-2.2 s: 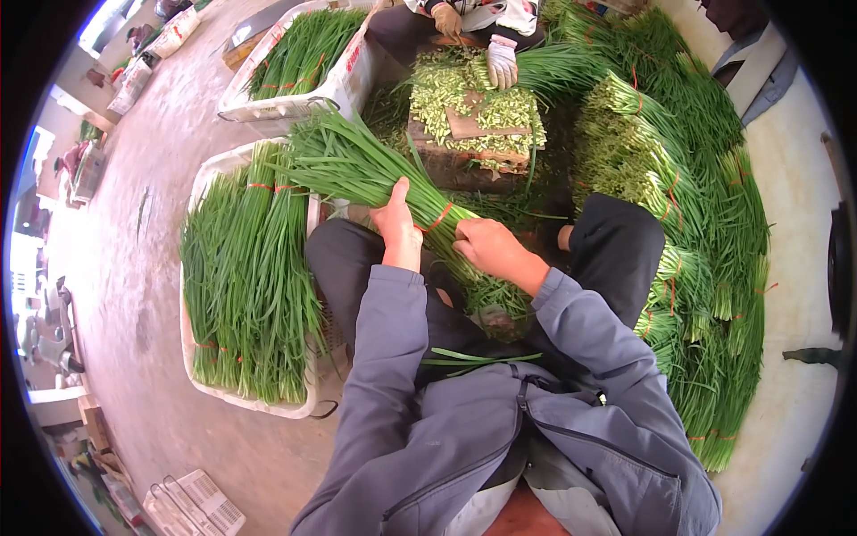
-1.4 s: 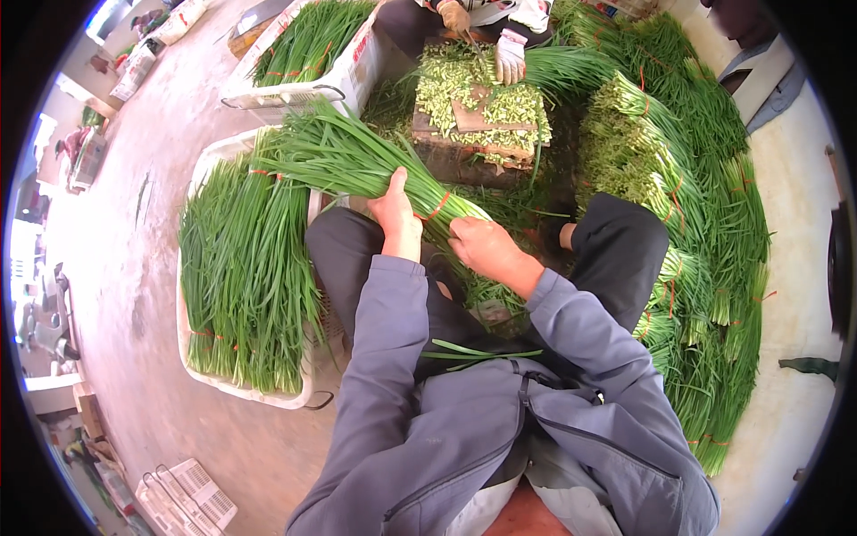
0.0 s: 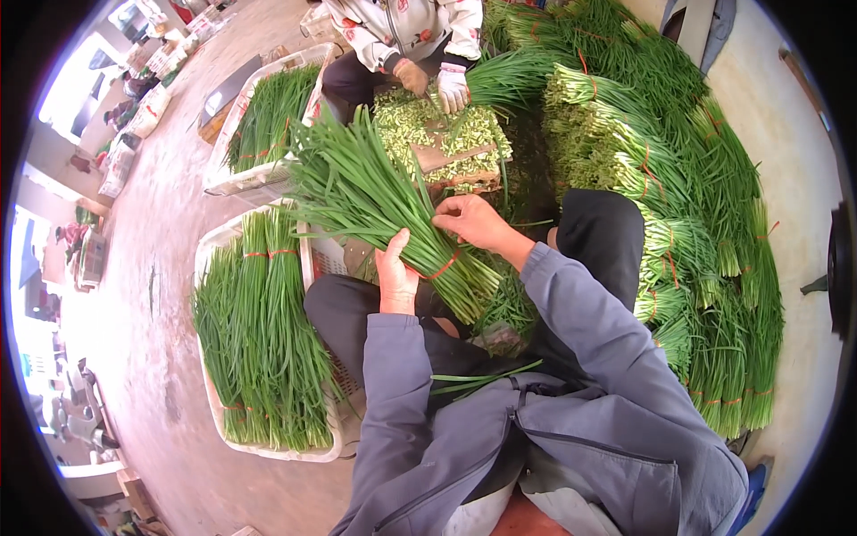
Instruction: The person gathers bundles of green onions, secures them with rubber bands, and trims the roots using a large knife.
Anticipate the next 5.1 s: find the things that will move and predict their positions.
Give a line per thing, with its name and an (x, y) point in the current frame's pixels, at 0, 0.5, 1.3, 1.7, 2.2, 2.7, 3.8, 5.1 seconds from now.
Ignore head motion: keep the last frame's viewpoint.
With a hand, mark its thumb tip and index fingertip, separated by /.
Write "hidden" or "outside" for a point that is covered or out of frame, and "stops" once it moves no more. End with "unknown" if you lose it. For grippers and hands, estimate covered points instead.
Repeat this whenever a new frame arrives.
bundle of green onions with red band: (391, 217) (403, 224) (431, 207) (435, 213) (435, 214) (447, 213) (461, 215) (447, 206)
left hand: (402, 232)/(394, 213) (408, 243)/(411, 222) (457, 250)/(443, 229) (463, 252)/(445, 229) (466, 252)/(447, 228) (470, 254)/(450, 227) (477, 255)/(460, 228) (466, 258)/(453, 235)
right hand: (433, 222)/(437, 221) (471, 183)/(470, 190) (429, 171)/(433, 165) (434, 170)/(431, 174) (438, 184)/(440, 178) (436, 143)/(437, 154) (428, 106)/(431, 107) (500, 131)/(497, 126)

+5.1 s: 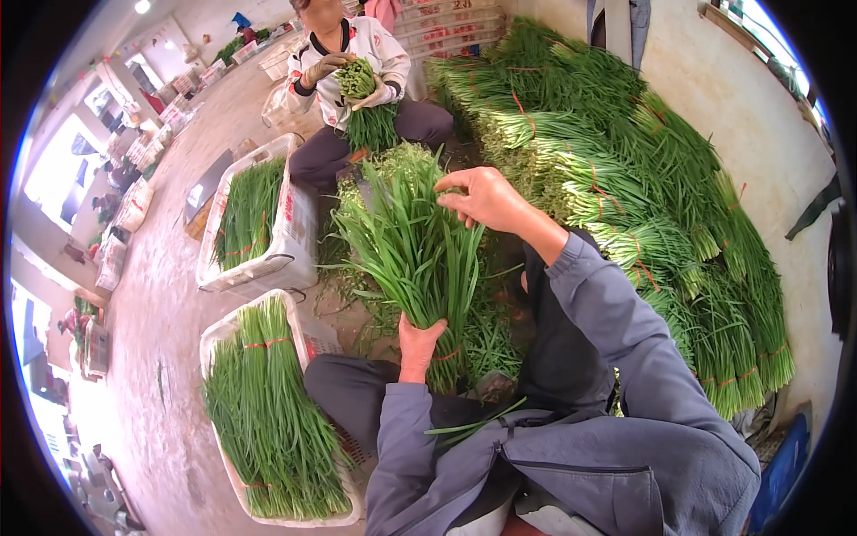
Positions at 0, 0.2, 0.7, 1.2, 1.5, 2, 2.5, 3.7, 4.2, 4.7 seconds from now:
bundle of green onions with red band: (418, 275) (421, 273) (426, 274) (418, 274) (414, 272) (410, 273) (413, 270) (387, 282) (386, 290) (383, 295)
left hand: (443, 319)/(428, 300) (445, 319)/(430, 299) (448, 320)/(433, 301) (439, 319)/(424, 300) (436, 318)/(421, 300) (432, 319)/(416, 297) (433, 321)/(418, 300) (413, 318)/(409, 295) (396, 309)/(399, 293) (396, 308)/(399, 292)
right hand: (443, 199)/(441, 194) (444, 188)/(446, 193) (425, 175)/(429, 176) (480, 218)/(480, 219) (439, 247)/(448, 246) (467, 238)/(470, 251) (466, 204)/(467, 214) (452, 307)/(453, 301) (440, 309)/(438, 306) (457, 307)/(459, 311)

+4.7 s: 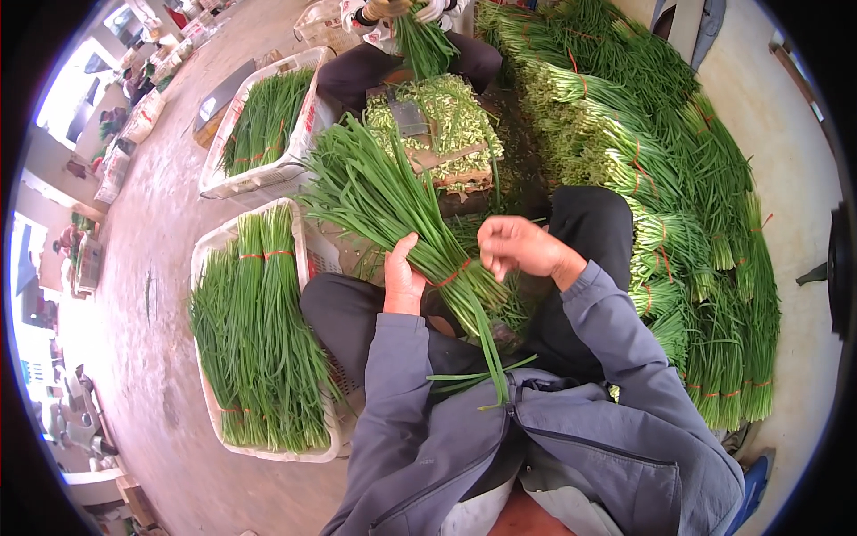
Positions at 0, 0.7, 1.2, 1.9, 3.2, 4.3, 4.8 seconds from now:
bundle of green onions with red band: (399, 218) (399, 218) (404, 211) (400, 220) (343, 232) hidden (361, 238)
left hand: (411, 235)/(415, 218) (409, 236)/(410, 219) (423, 241)/(418, 224) (399, 228)/(407, 216) (327, 238)/(343, 219) unknown
right hand: (481, 244)/(482, 248) (501, 249)/(508, 243) (422, 222)/(419, 207) (506, 196)/(504, 195) (450, 237)/(449, 223) (423, 280)/(425, 268) (412, 278)/(396, 242)

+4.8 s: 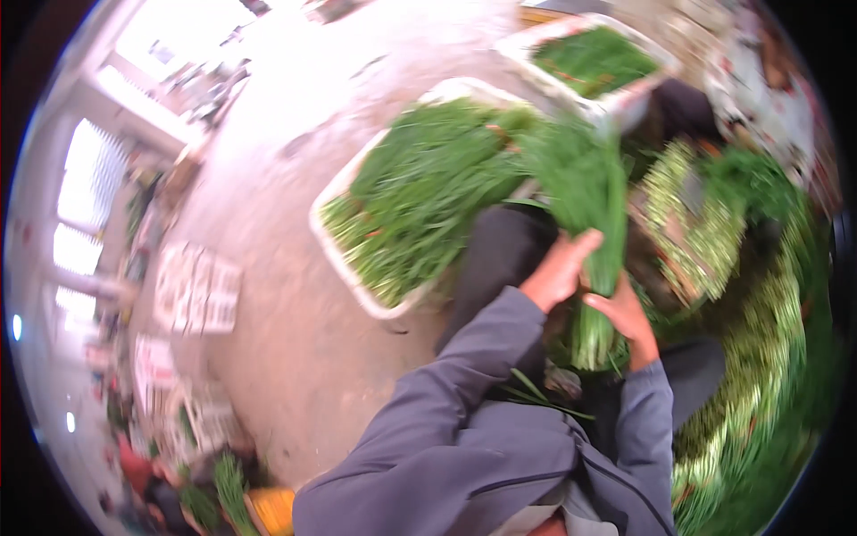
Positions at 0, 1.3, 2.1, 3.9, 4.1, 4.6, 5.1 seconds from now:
bundle of green onions with red band: (592, 228) (631, 212) (637, 213) (562, 236) (558, 239) (560, 231) (577, 242)
left hand: (592, 235)/(600, 224) (516, 248)/(483, 212) (505, 251)/(478, 222) (552, 235)/(576, 233) (536, 227)/(564, 221) (558, 230)/(579, 228) (575, 247)/(584, 239)
right hand: (589, 295)/(604, 258) (636, 242)/(608, 234) (639, 244)/(613, 233) (601, 244)/(599, 248) (674, 274)/(667, 273) (579, 285)/(619, 245) (592, 269)/(628, 247)

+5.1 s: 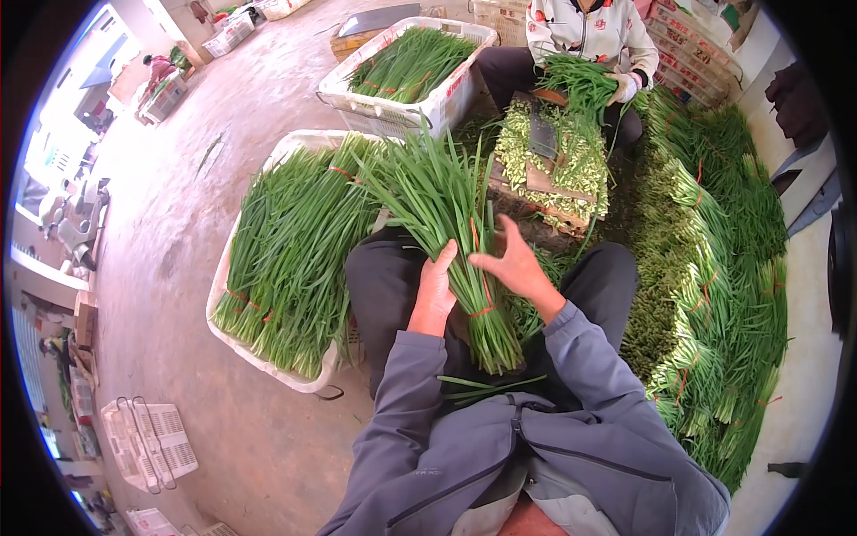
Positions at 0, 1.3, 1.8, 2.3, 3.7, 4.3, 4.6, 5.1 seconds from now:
bundle of green onions with red band: (453, 234) (461, 231) (483, 224) (464, 227) (452, 228) (461, 228) (464, 231) (473, 229)
left hand: (452, 239)/(459, 229) (467, 249)/(459, 239) (484, 253)/(471, 242) (463, 237)/(457, 232) (454, 253)/(447, 240) (468, 254)/(462, 240) stops
right hand: (477, 252)/(502, 216) (437, 239)/(435, 229) (442, 247)/(439, 236) (514, 291)/(514, 255) (480, 255)/(492, 260) (482, 173)/(481, 169) (466, 194)/(460, 178) (517, 139)/(516, 148)

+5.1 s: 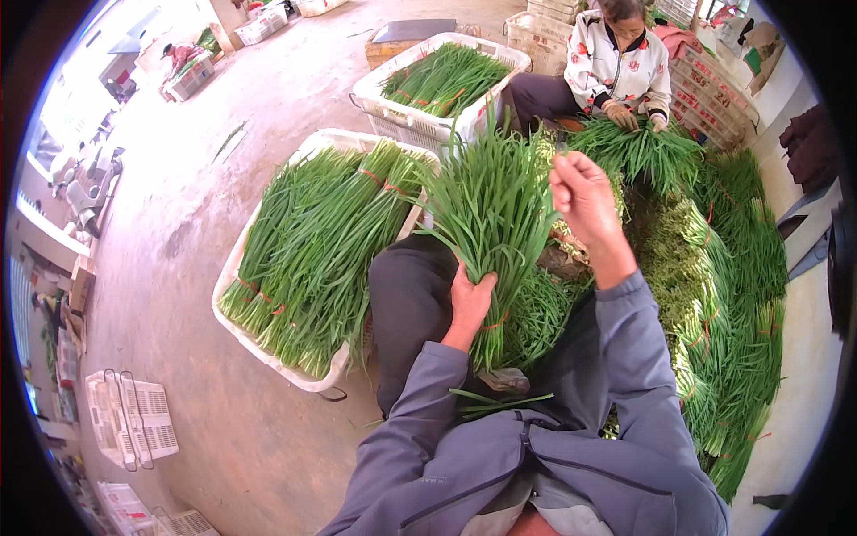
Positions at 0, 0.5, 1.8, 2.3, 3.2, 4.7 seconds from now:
bundle of green onions with red band: (491, 248) (489, 234) (517, 247) (474, 254) (479, 253) (457, 255)
left hand: (487, 275)/(480, 257) (488, 268)/(456, 245) (479, 258)/(480, 256) (474, 253)/(485, 249) (473, 255)/(487, 246) (444, 248)/(462, 236)
right hand: (550, 166)/(548, 175) (467, 255)/(463, 247) (520, 276)/(516, 264) (511, 267)/(523, 253) (502, 225)/(503, 219) (559, 263)/(562, 271)

